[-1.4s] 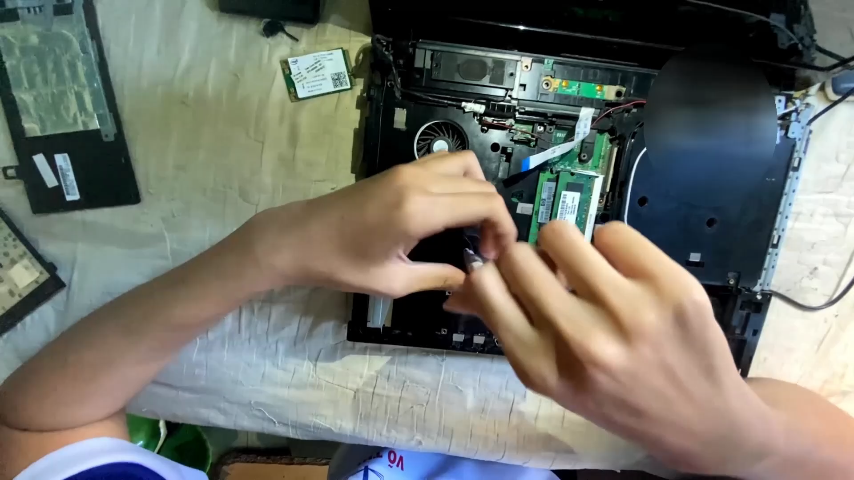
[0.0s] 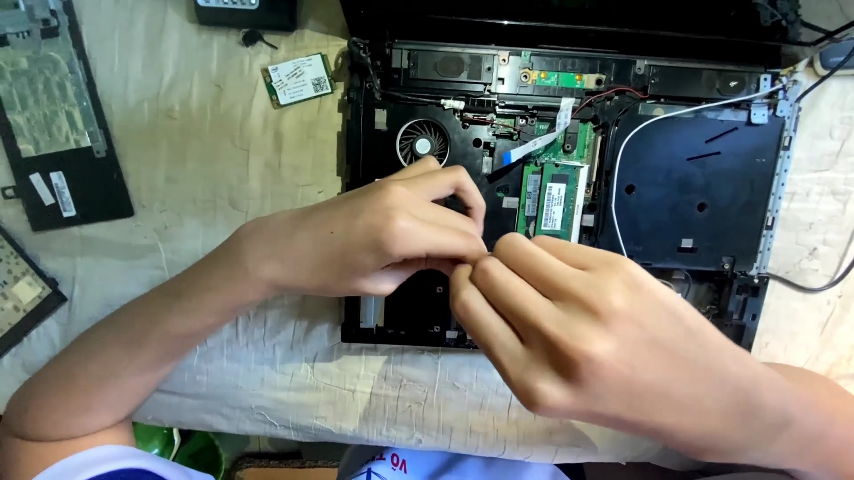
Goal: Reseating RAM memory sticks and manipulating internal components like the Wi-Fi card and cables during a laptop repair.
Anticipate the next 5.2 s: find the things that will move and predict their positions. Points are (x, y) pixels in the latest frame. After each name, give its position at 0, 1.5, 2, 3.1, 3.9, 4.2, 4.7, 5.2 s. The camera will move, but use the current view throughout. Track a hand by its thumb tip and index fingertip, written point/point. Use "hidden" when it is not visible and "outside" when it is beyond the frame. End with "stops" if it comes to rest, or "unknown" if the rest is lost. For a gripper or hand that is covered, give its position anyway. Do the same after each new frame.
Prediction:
left hand: (433, 267)/(455, 270) (379, 216)/(428, 214) (359, 210)/(412, 211) (359, 207)/(388, 193) (372, 235)/(382, 206) (373, 228)/(391, 203) (369, 233)/(378, 201) (378, 247)/(373, 195)
right hand: (505, 292)/(478, 277) (474, 288)/(467, 289) (466, 287)/(467, 283) (411, 224)/(413, 218) (408, 214)/(417, 214) (408, 222)/(415, 215) (377, 211)/(385, 203) (368, 229)/(372, 214)

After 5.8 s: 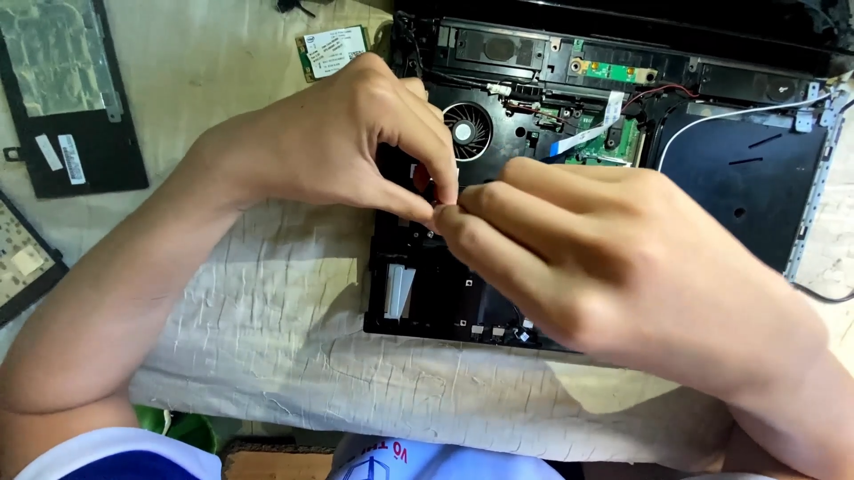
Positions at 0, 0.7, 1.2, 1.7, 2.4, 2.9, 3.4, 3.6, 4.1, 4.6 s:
left hand: (431, 223)/(438, 208) (426, 213)/(467, 177) (428, 211)/(456, 207) (423, 230)/(482, 217) (426, 238)/(437, 210) (421, 229)/(434, 231) (433, 238)/(450, 193) (431, 239)/(454, 201) (421, 230)/(454, 221) (418, 231)/(465, 201)
right hand: (480, 245)/(455, 217) (431, 215)/(488, 201) (489, 205)/(469, 187) (485, 225)/(473, 205) (430, 201)/(453, 180) (479, 228)/(450, 210) (431, 205)/(468, 206) (424, 199)/(485, 222) (486, 231)/(462, 204) (462, 208)/(466, 212)

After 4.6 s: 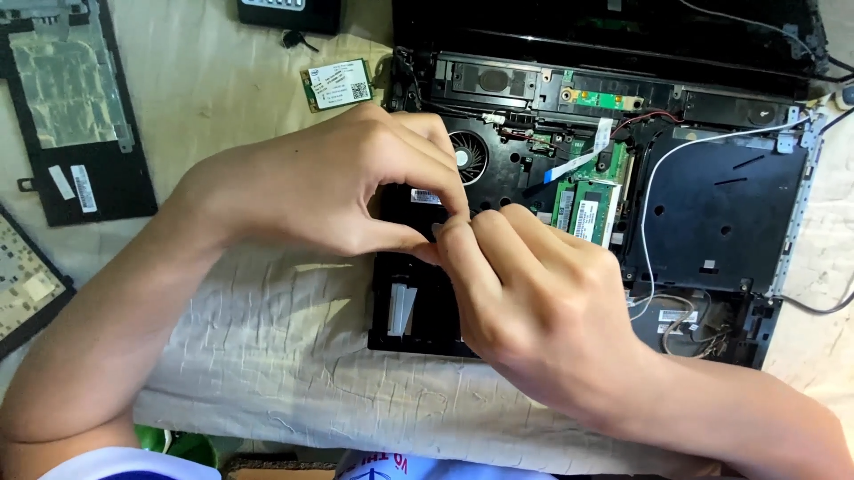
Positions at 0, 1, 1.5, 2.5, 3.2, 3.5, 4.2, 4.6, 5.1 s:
left hand: (411, 254)/(454, 226) (347, 126)/(395, 150) (356, 118)/(399, 141) (359, 141)/(416, 141) (381, 194)/(424, 197) (375, 180)/(431, 182) (359, 116)/(390, 129) (338, 96)/(377, 111) (373, 105)/(399, 119)
right hand: (451, 233)/(453, 236) (451, 267)/(454, 257) (433, 215)/(466, 260) (445, 246)/(446, 220) (441, 243)/(441, 209) (473, 270)/(451, 242) (448, 260)/(461, 258) (448, 246)/(461, 247) (467, 238)/(496, 248)

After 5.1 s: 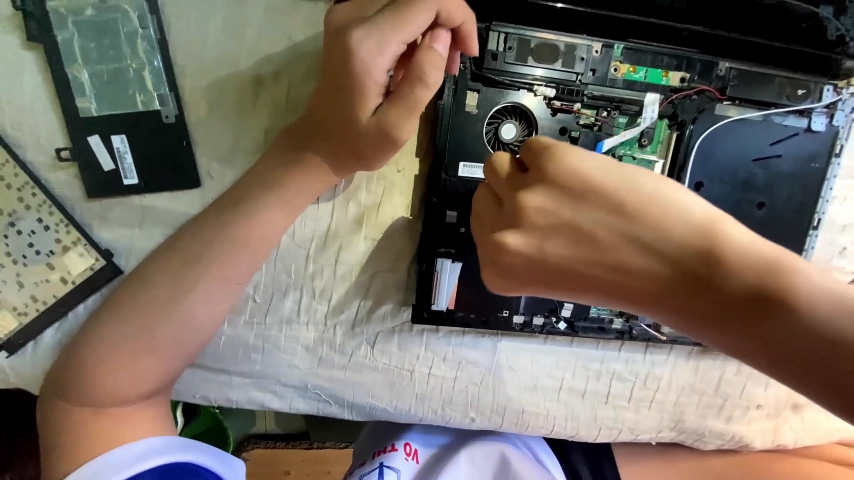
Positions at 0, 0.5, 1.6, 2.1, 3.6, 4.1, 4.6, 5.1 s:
left hand: (450, 38)/(472, 57) (459, 42)/(474, 63) (454, 43)/(478, 62) (465, 67)/(476, 82) (473, 99)/(481, 106) (451, 237)/(459, 215) (439, 240)/(464, 225) (452, 250)/(473, 231)
right hand: (520, 192)/(550, 202) (499, 211)/(516, 219) (512, 212)/(513, 209) (530, 215)/(542, 211) (440, 251)/(503, 240) (465, 242)/(477, 224) (500, 254)/(453, 211) (493, 249)/(493, 242)

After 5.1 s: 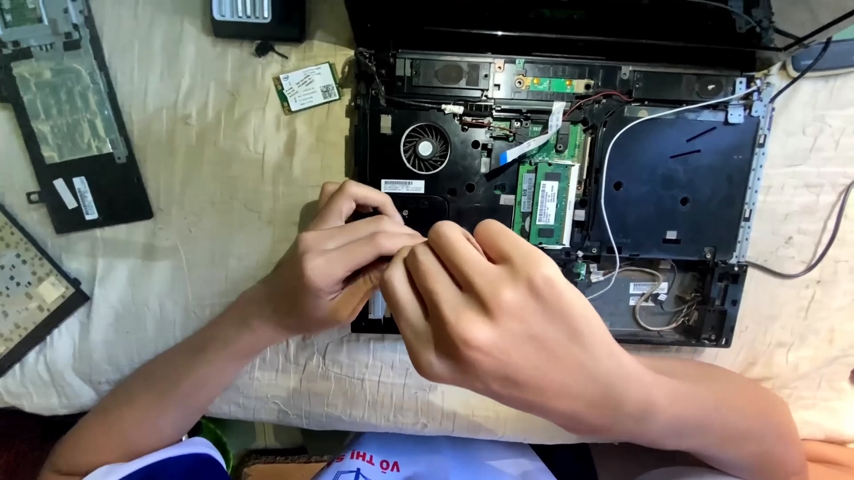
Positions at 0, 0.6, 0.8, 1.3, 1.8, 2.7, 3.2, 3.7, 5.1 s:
small precision screwdriver: hidden (400, 269) (401, 270) hidden hidden hidden (403, 248) hidden hidden
left hand: (407, 264)/(423, 246) (408, 259)/(418, 264) (395, 269)/(418, 262) (411, 260)/(425, 258) (412, 273)/(409, 257) (416, 280)/(415, 252) (384, 251)/(422, 230) (402, 270)/(414, 250) (313, 226)/(346, 191)
right hand: (428, 267)/(425, 261) (430, 274)/(400, 252) (431, 290)/(391, 267) (421, 276)/(430, 290) (379, 272)/(432, 253) (377, 255)/(438, 265) (437, 253)/(439, 274) (404, 248)/(365, 231) (424, 279)/(421, 280)

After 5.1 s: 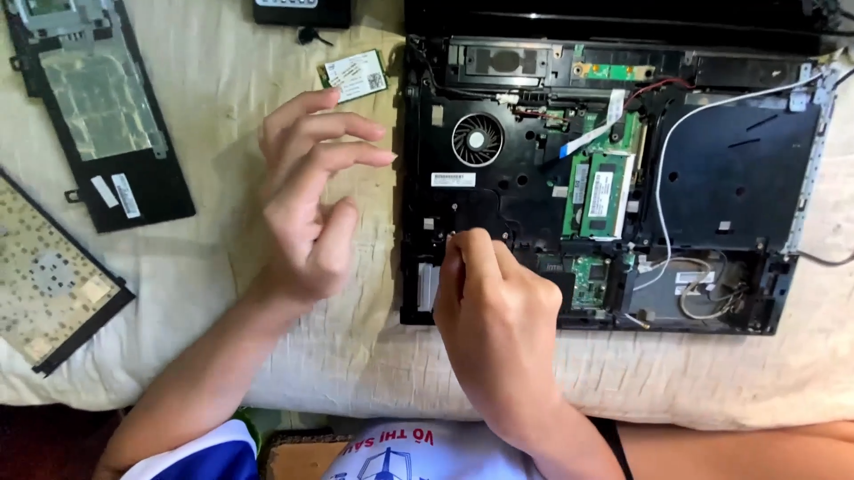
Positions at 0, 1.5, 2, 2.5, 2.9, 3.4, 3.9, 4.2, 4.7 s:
left hand: (353, 202)/(387, 166) (334, 57)/outside (355, 60)/(355, 3) (362, 75)/(360, 12) (363, 81)/(360, 8) (361, 77)/(357, 1) (354, 82)/(349, 1) stops

